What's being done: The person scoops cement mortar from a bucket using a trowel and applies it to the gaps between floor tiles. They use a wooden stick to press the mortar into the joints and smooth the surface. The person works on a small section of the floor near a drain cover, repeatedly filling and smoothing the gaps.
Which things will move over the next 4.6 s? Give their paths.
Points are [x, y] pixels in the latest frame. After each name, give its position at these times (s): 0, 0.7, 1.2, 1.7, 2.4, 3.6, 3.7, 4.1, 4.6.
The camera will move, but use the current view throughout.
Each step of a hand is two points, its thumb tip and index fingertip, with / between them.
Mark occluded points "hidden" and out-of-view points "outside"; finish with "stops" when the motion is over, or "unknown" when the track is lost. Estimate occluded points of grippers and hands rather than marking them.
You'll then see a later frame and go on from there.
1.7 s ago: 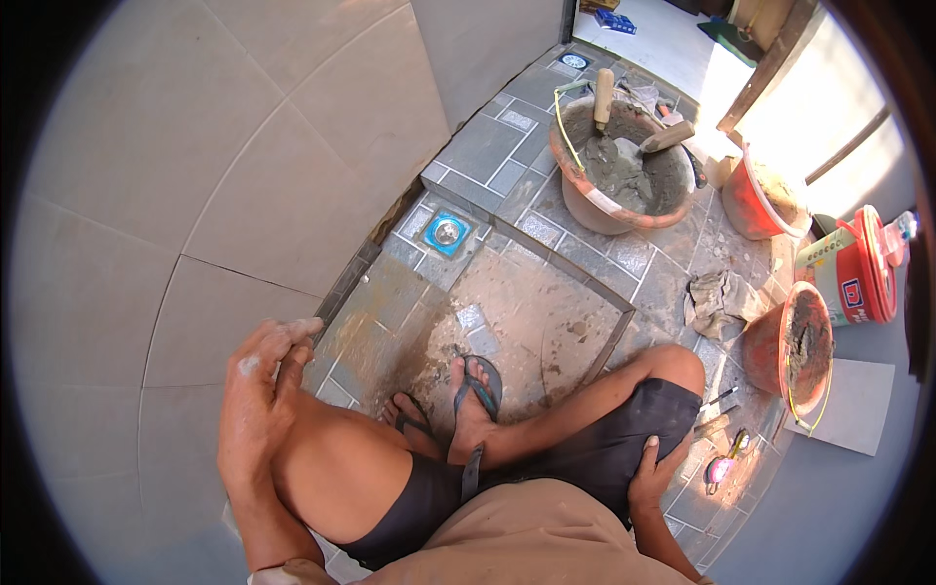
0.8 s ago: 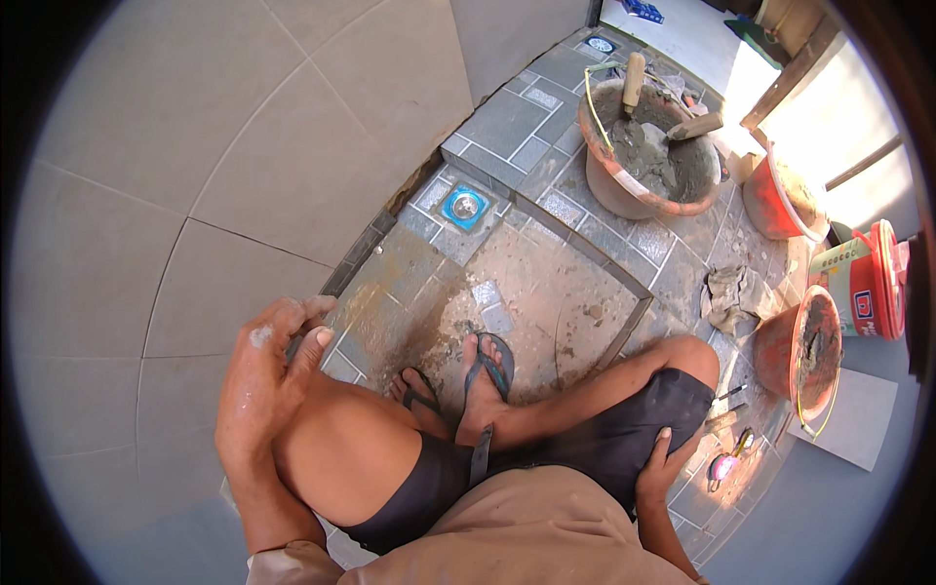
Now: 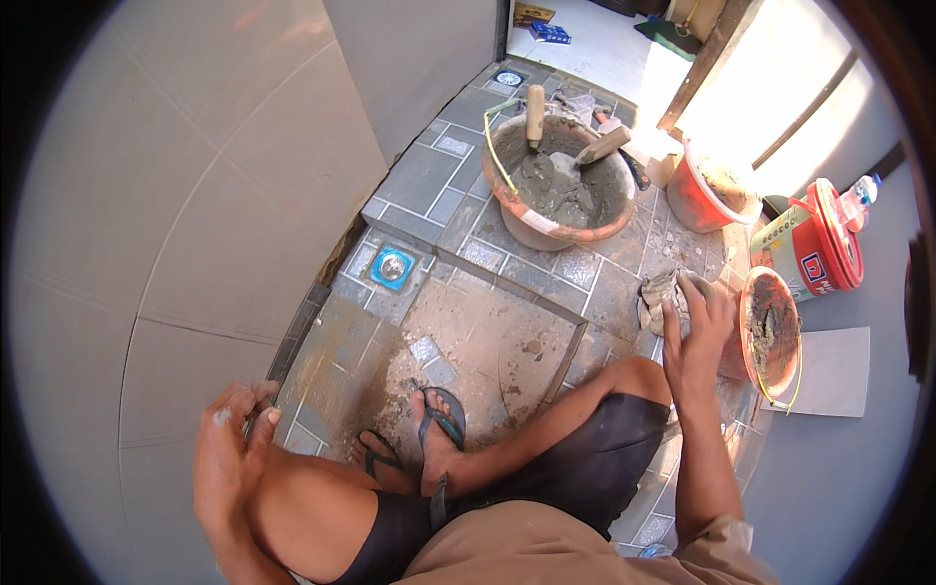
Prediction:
steel trowel with pale wooden handle: [534, 142] [533, 122] [574, 146] [571, 174] [556, 159] [569, 160] [577, 162] [566, 150] [557, 150]
left hand: [274, 419]/[265, 391] [288, 416]/[281, 390] [300, 401]/[299, 376] [292, 407]/[288, 382] [288, 411]/[284, 382] [295, 393]/[293, 370] [295, 394]/[293, 372] [301, 395]/[297, 373] [294, 391]/[291, 376]
right hand: [673, 306]/[684, 275] [530, 125]/[555, 101] [584, 137]/[600, 117] [597, 192]/[602, 188] [598, 187]/[604, 186] [613, 176]/[627, 180] [627, 177]/[643, 182] [602, 180]/[615, 181] [601, 187]/[609, 191]

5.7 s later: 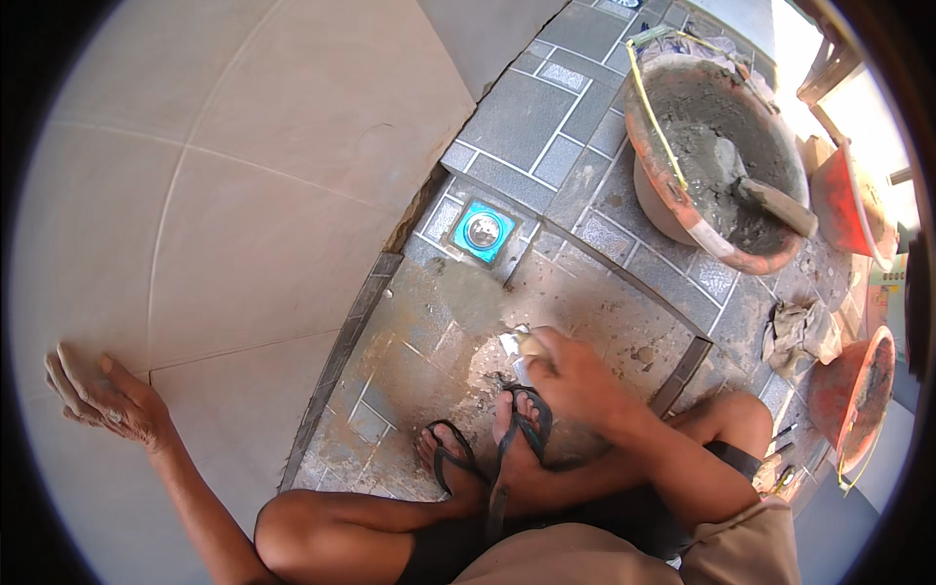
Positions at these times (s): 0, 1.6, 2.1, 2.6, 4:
steel trowel with pale wooden handle: [494, 317] [438, 274] [464, 304] [747, 158] [435, 295]
right hand: [533, 364]/[535, 342] [469, 288]/[466, 273] [521, 339]/[516, 307] [788, 194]/[795, 196] [459, 328]/[468, 305]

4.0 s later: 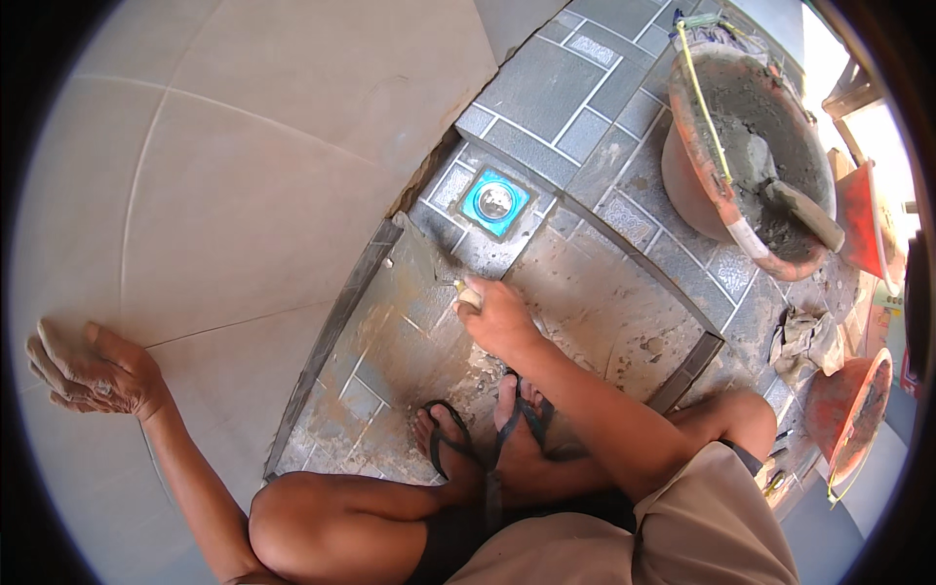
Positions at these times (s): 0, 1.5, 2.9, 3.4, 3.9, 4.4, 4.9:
steel trowel with pale wooden handle: [437, 269] [432, 257] [449, 248] [441, 268] [791, 143] [743, 109] [771, 170]
left hand: [83, 318]/[46, 314] [81, 315]/[52, 316] [79, 313]/[56, 311] [79, 318]/[59, 332] [84, 308]/[57, 301] [85, 314]/[48, 305] [87, 313]/[47, 306]
right hand: [462, 305]/[472, 281] [446, 288]/[456, 268] [473, 268]/[474, 258] [466, 306]/[472, 292] [832, 204]/[828, 198] [779, 155]/[786, 161] [790, 275]/[787, 228]

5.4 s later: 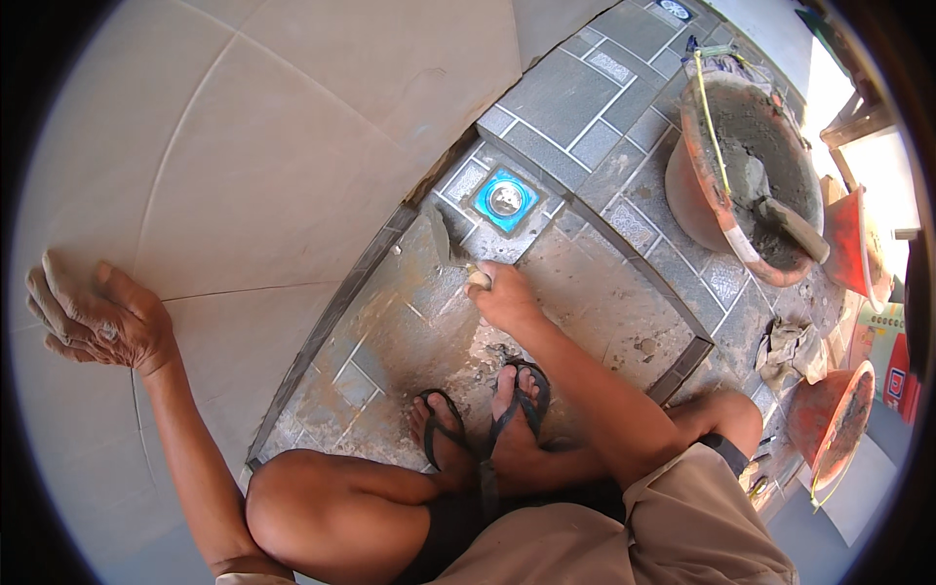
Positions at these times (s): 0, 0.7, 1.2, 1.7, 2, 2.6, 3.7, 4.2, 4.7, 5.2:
steel trowel with pale wooden handle: [440, 252] [444, 249] [449, 234] [457, 234] [454, 250] [446, 252] [470, 220] [459, 217] [510, 258] [760, 312]
left hand: [101, 256]/[54, 246] [76, 261]/[53, 251] [90, 255]/[56, 250] [102, 245]/[63, 239] [95, 253]/[54, 248] [92, 257]/[52, 251] [86, 255]/[52, 251] [96, 255]/[53, 251] [101, 244]/[64, 236] [115, 243]/[58, 236]
right hand: [471, 284]/[480, 262] [467, 280]/[474, 258] [482, 248]/[481, 233] [492, 248]/[490, 222] [497, 271]/[498, 255] [463, 281]/[472, 260] [501, 224]/[500, 221] [489, 217]/[491, 217] [559, 280]/[548, 272] [741, 370]/[762, 357]

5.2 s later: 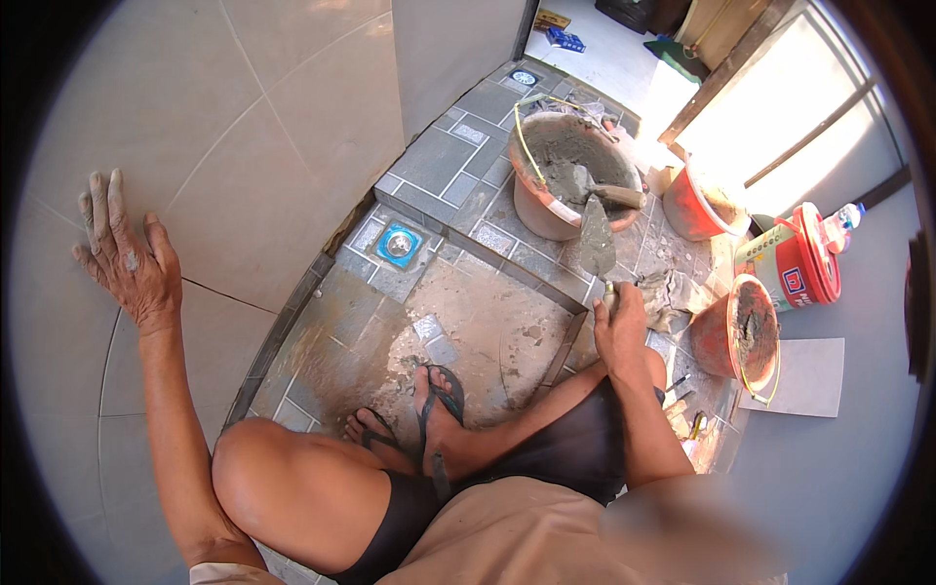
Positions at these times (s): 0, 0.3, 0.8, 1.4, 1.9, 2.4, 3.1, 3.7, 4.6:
steel trowel with pale wooden handle: [600, 256] [624, 280] [674, 223] [530, 263] [346, 306] [320, 311] [316, 311] [312, 309] [325, 305]
left hand: [145, 207]/[123, 167] [137, 240]/[128, 191] [195, 419]/[181, 377] [202, 530]/[200, 497] [199, 547]/[202, 523] [197, 555]/[201, 529] stops
right hand: [604, 303]/[616, 286] [637, 329]/[644, 313] [674, 228]/[678, 247] [564, 274]/[545, 290] [355, 326]/[360, 319] [309, 320]/[320, 317] [316, 328]/[312, 329] [315, 323]/[308, 326] [323, 329]/[323, 333]

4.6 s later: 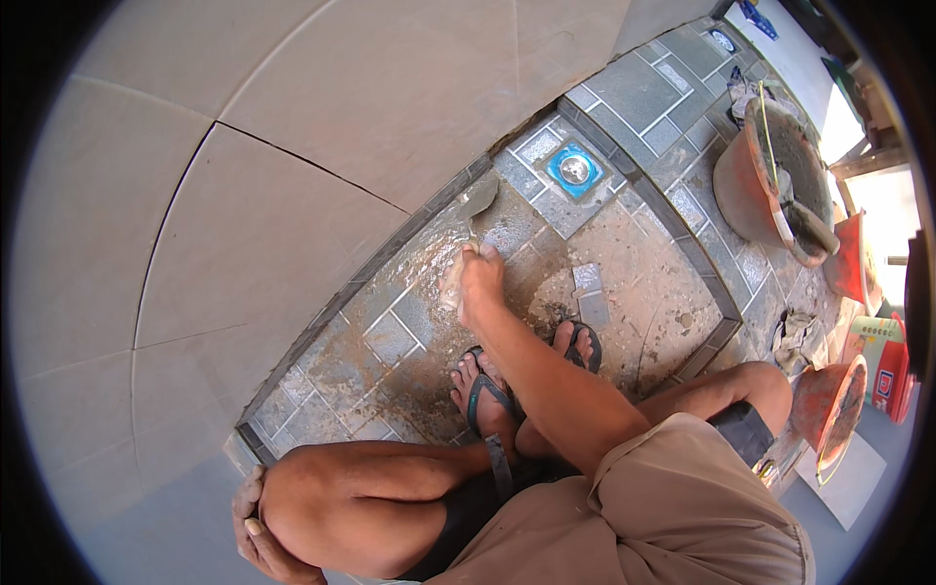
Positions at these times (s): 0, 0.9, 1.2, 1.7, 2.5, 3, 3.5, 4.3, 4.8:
steel trowel with pale wooden handle: [474, 215] [525, 228] [536, 189] [534, 165] [540, 155] [562, 236] [677, 227] [699, 365] [683, 360]
left hand: [248, 522]/[258, 483] [250, 524]/[260, 488] [255, 528]/[265, 490] [257, 536]/[268, 497] [258, 548]/[271, 510] outside/[302, 560] outside [533, 564]/[502, 555] [560, 520]/[529, 513]
right hand: [465, 244]/[463, 248] [535, 256]/[539, 252] [574, 213]/[577, 206] [563, 177]/[562, 170] [571, 165]/[565, 154] [597, 276]/[593, 255] [699, 289]/[697, 268] [700, 336]/[701, 338] [687, 335]/[689, 338]

